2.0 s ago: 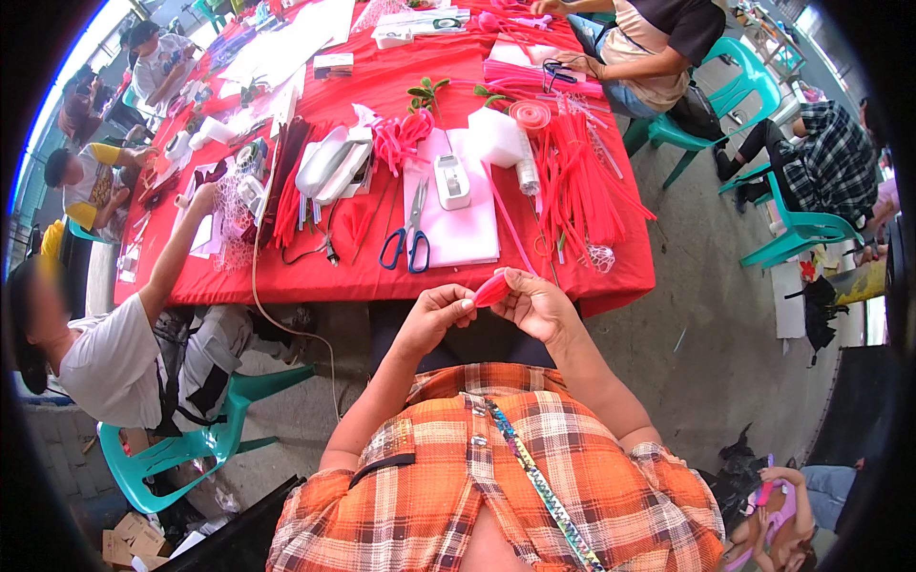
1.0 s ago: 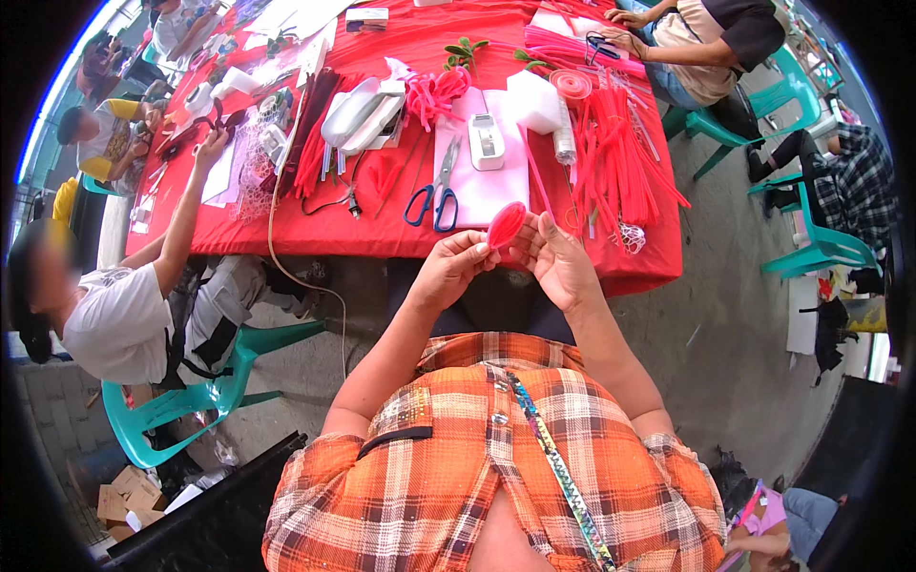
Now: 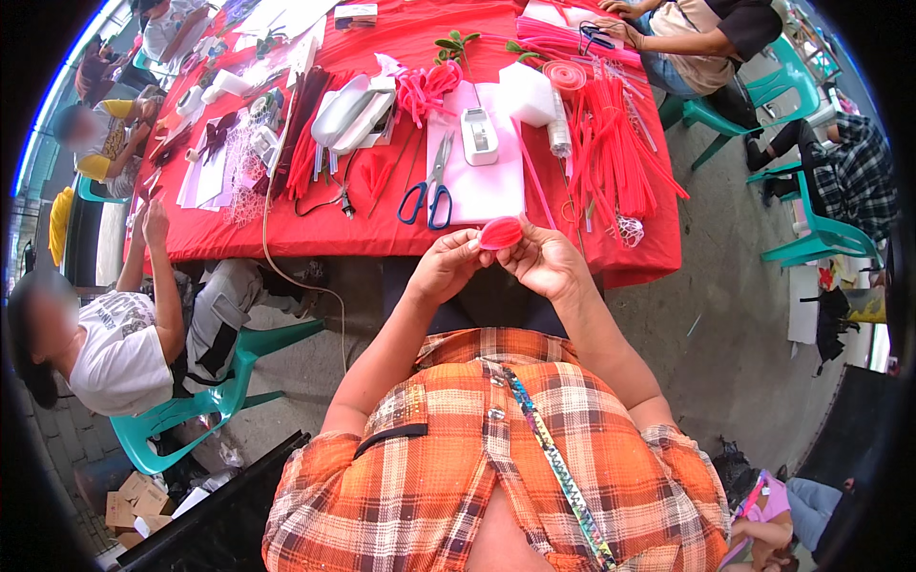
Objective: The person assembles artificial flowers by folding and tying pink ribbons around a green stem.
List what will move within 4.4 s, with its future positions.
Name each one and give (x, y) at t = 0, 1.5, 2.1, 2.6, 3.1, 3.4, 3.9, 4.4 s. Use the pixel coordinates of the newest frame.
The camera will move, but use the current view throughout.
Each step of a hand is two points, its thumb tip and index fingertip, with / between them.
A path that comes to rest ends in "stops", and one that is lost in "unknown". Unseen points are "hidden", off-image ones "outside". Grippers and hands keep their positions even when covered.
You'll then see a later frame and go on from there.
red ribbon petal: (501, 233) (501, 217) (507, 235) (395, 91) hidden hidden hidden hidden
bundle of red ribbon strips: (611, 150) (611, 150) (611, 150) (611, 150) (611, 150) (620, 145) (622, 139) (627, 135)
left hand: (474, 240)/(486, 243) (471, 227)/(481, 228) (485, 244)/(495, 247) (411, 92)/(405, 93) (529, 156)/(531, 154) (581, 195)/(576, 196) (595, 196)/(587, 196) (588, 181)/(587, 178)
right hand: (525, 213)/(510, 221) (532, 217)/(510, 223) (534, 209)/(516, 223) (562, 235)/(563, 233) (598, 199)/(608, 186) (623, 189)/(619, 177) (604, 189)/(636, 156) (631, 179)/(635, 157)

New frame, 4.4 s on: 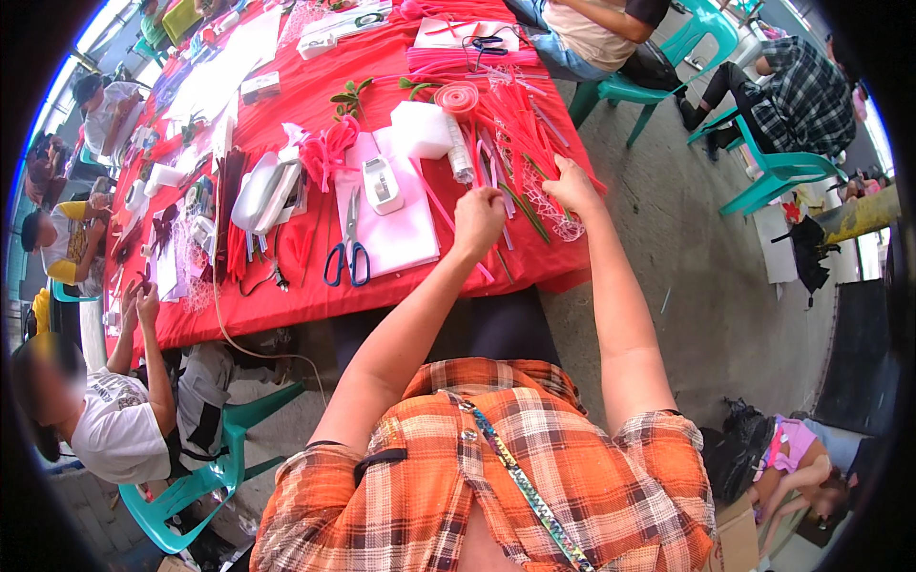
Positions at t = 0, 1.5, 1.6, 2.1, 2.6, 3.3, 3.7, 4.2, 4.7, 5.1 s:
bunch of green stems: (527, 212) (510, 180) (510, 181) (504, 183) (466, 247) (464, 296) (405, 250) (447, 220) (439, 241) (442, 220)
bundle of red ribbon strips: (530, 140) (523, 137) (523, 138) (517, 136) (517, 140) (517, 159) (517, 159) (517, 159) (520, 161) (525, 153)
pale pink stick: hidden hidden hidden hidden hidden (476, 218) (488, 221) (506, 226) hidden hidden
left hand: (500, 198)/(500, 194) (535, 184)/(532, 194) (530, 189)/(523, 195) (514, 191)/(512, 197) (465, 244)/(473, 256) (441, 347)/(440, 364) (424, 298)/(429, 318) (463, 259)/(469, 265) (453, 243)/(462, 245) (459, 221)/(464, 221)
right hand: (547, 182)/(548, 158) (536, 174)/(550, 162) (536, 174)/(547, 160) (529, 186)/(541, 157) (525, 180)/(544, 153) (491, 192)/(487, 198) (495, 207)/(458, 210) (451, 225)/(449, 227) (459, 185)/(468, 162) (478, 170)/(476, 151)

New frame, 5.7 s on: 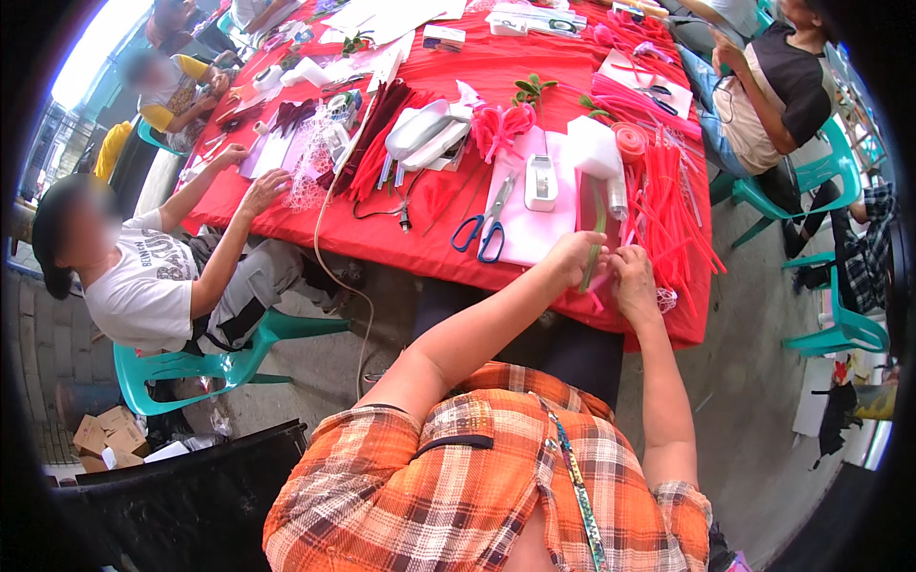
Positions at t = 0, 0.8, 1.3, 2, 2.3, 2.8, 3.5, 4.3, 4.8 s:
bunch of green stems: (598, 229) (585, 254) stops
folded green stem: hidden hidden hidden (356, 198) (405, 199) (483, 216) (486, 224) (430, 218) (400, 193)
left hand: (601, 235)/(602, 242) (385, 188)/(381, 188) (386, 184)/(381, 185) (359, 196)/(358, 203) (398, 211)/(402, 217) (466, 226)/(470, 233) (475, 232)/(483, 234) (431, 223)/(433, 228) (390, 204)/(388, 205)
right hand: (619, 271)/(613, 260) (638, 278)/(631, 267) (630, 274)/(624, 264) (633, 267)/(633, 255) (558, 231)/(551, 228) (494, 212)/(488, 210) (492, 219)/(485, 220) (499, 241)/(491, 240) (517, 256)/(510, 255)

